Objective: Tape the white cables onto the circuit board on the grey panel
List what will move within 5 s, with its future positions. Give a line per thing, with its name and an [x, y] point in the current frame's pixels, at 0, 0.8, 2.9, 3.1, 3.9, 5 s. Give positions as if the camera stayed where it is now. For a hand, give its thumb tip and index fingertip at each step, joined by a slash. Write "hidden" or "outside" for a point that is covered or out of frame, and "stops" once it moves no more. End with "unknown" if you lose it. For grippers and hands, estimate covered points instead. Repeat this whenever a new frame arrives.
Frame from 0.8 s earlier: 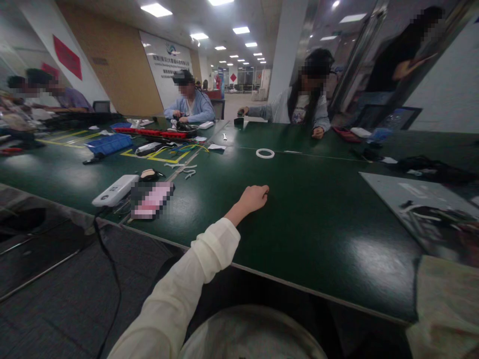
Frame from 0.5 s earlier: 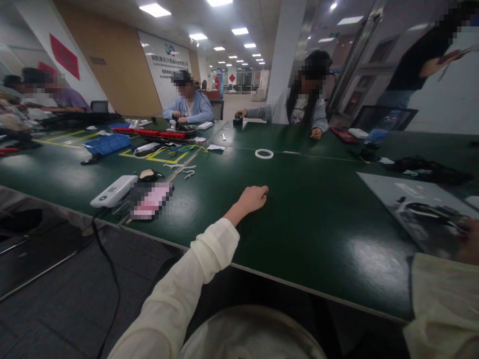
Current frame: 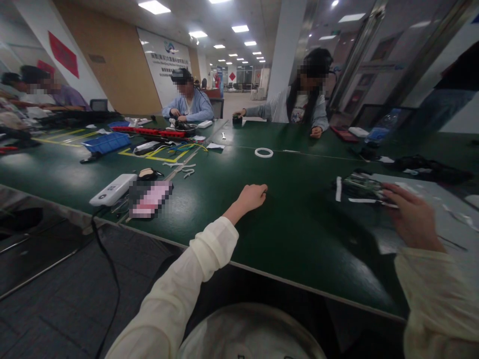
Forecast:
circuit board in black frame with cables: [364, 186] [274, 193] [276, 197] stops
white tape strip: [338, 189] [262, 214] stops
white tape strip: [362, 200] [282, 213] stops
white tape strip: hidden hidden hidden hidden [400, 185] [251, 190]
right hand: [381, 193]/[381, 183] [283, 198]/[276, 191] unknown

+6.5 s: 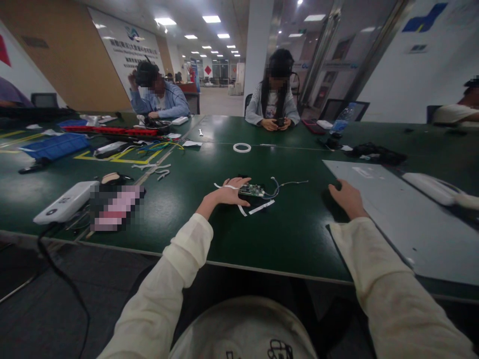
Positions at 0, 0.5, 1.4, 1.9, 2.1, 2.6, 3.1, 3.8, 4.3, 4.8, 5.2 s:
circuit board in black frame with cables: [252, 191] [250, 182] [251, 171] [260, 184] [263, 187] [263, 192] [259, 191] stops
large grey panel: [391, 209] [387, 209] [329, 206] [290, 204] [278, 201] [273, 201] [272, 203] [265, 200] [265, 201] [265, 201] [259, 201]
white tape strip: [242, 209] [241, 203] [246, 194] [252, 206] [255, 209] [255, 209] [250, 202] stops
white tape strip: [261, 206] [262, 196] [267, 181] [272, 199] [275, 202] [273, 205] stops
white tape strip: [227, 186] [222, 179] [218, 174] [229, 182] [233, 185] [235, 185] [228, 182] stops
left hand: [249, 206]/[252, 180] [248, 197]/[249, 168] [251, 186]/[246, 152] [257, 200]/[258, 167] [260, 203]/[261, 170] [260, 204]/[262, 179] [250, 183]/[249, 172] [238, 182]/[238, 173] stops
right hand: [330, 186]/[337, 181] [324, 183]/[325, 180] [279, 198]/[270, 203] [264, 226]/[269, 241] [261, 232]/[273, 246] [259, 233]/[270, 247] [259, 233]/[267, 247] [254, 238]/[256, 246] [303, 202]/[294, 202] [316, 179]/[316, 174] [311, 181]/[312, 175]

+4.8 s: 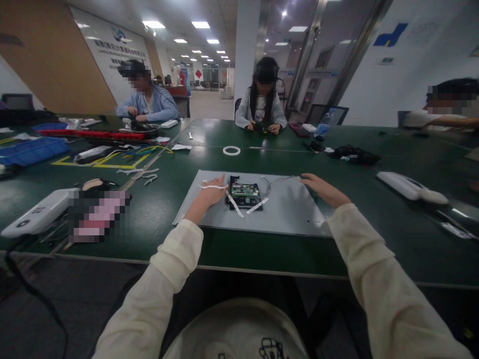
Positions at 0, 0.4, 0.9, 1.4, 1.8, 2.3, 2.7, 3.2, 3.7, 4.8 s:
white tape strip: [257, 205] [257, 205] [257, 205] [257, 205] [257, 205] [257, 205] [260, 209] [252, 209] [239, 215] hidden
white tape strip: [213, 186] [213, 187] [219, 193] [218, 195] [220, 196] [218, 193] [210, 191] [207, 186] [208, 188] [202, 185]
left hand: [227, 187]/[226, 175] [227, 185]/[225, 176] [240, 191]/[239, 180] [241, 196]/[239, 180] [242, 200]/[241, 183] [243, 195]/[241, 180] [233, 216]/[240, 185] [229, 202]/[232, 177] [226, 192]/[226, 185] [223, 196]/[226, 197]
right hand: [300, 180]/[300, 175] [296, 182]/[297, 176] [293, 183]/[294, 177] [291, 184]/[293, 177] [289, 184]/[290, 178] [289, 185]/[287, 177] [261, 188]/[258, 180] [264, 188]/[259, 187] [262, 200]/[256, 199] [265, 197]/[256, 190]

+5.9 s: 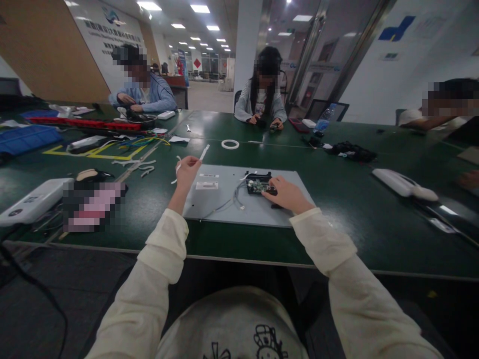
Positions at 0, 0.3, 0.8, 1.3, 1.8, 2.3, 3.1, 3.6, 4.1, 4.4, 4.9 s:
white tape strip: [204, 154] [200, 154] [206, 157] [243, 173] [250, 191] [267, 164] [269, 160] [268, 160] [268, 159] [265, 151] [252, 148]
white tape strip: [177, 170] [174, 170] [179, 170] [206, 174] [216, 183] [215, 186] [205, 177] [225, 174] stops
left hand: [200, 161]/[200, 164] [197, 160]/[197, 162] [203, 163]/[202, 165] [233, 178]/[232, 180] [242, 191]/[242, 195] [233, 197]/[239, 177] [224, 177]/[228, 173] [241, 177]/[240, 176] stops
right hand: [264, 194]/[270, 187] [264, 193]/[272, 190] [262, 196]/[268, 192] [267, 179]/[266, 170] [257, 193]/[254, 191] [270, 180]/[269, 174] [264, 185]/[267, 169] [264, 186]/[266, 169] [264, 186]/[266, 168] [261, 180]/[262, 160] [253, 175]/[251, 157]

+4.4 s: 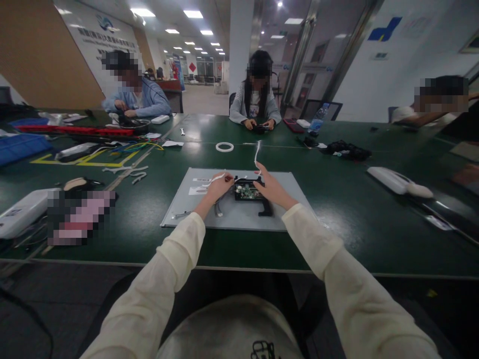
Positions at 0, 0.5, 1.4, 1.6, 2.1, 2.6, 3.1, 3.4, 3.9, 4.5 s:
white tape strip: [257, 153] [244, 150] [250, 153] [250, 151] [244, 154] stops
left hand: [232, 180]/[233, 180] [235, 180]/[232, 182] [235, 176]/[236, 177] [234, 179]/[235, 179] [231, 179]/[233, 181] [231, 179]/[232, 181] [231, 180]/[232, 180] [232, 182]/[231, 180] [228, 184]/[228, 180] [223, 198]/[226, 190]
right hand: [255, 183]/[255, 162] [247, 178]/[244, 159] [250, 178]/[249, 160] [249, 178]/[249, 159] [246, 180]/[244, 162] [246, 180]/[242, 162] [246, 180]/[242, 163] [245, 181]/[241, 164] [248, 180]/[244, 165] [249, 179]/[245, 164]

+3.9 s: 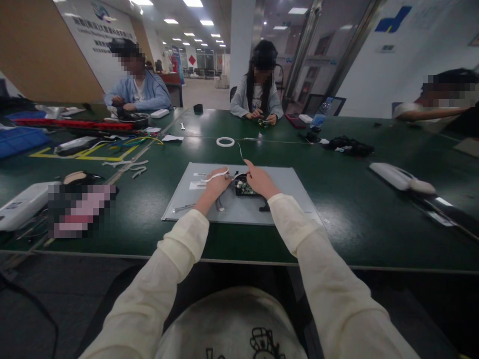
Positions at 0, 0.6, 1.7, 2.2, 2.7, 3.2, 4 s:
circuit board in black frame with cables: [248, 186] [248, 186] [248, 186] [253, 185] [259, 187] stops
white tape strip: [240, 151] [242, 150] [254, 167] [255, 173] [261, 175] [264, 175] [261, 203]
white tape strip: [216, 176] [210, 176] [208, 172] [228, 176] [242, 178] [242, 180] [242, 186]
left hand: [229, 179]/[229, 175] [225, 193]/[227, 185] [226, 181]/[226, 179] [241, 173]/[246, 168] [253, 181]/[258, 176] [253, 181]/[257, 173] [257, 185]/[261, 185]
right hand: [249, 175]/[246, 160] [250, 175]/[247, 159] [263, 171]/[263, 172] [262, 176]/[262, 179] [264, 178]/[263, 182] [268, 177]/[264, 175] [270, 199]/[269, 195]

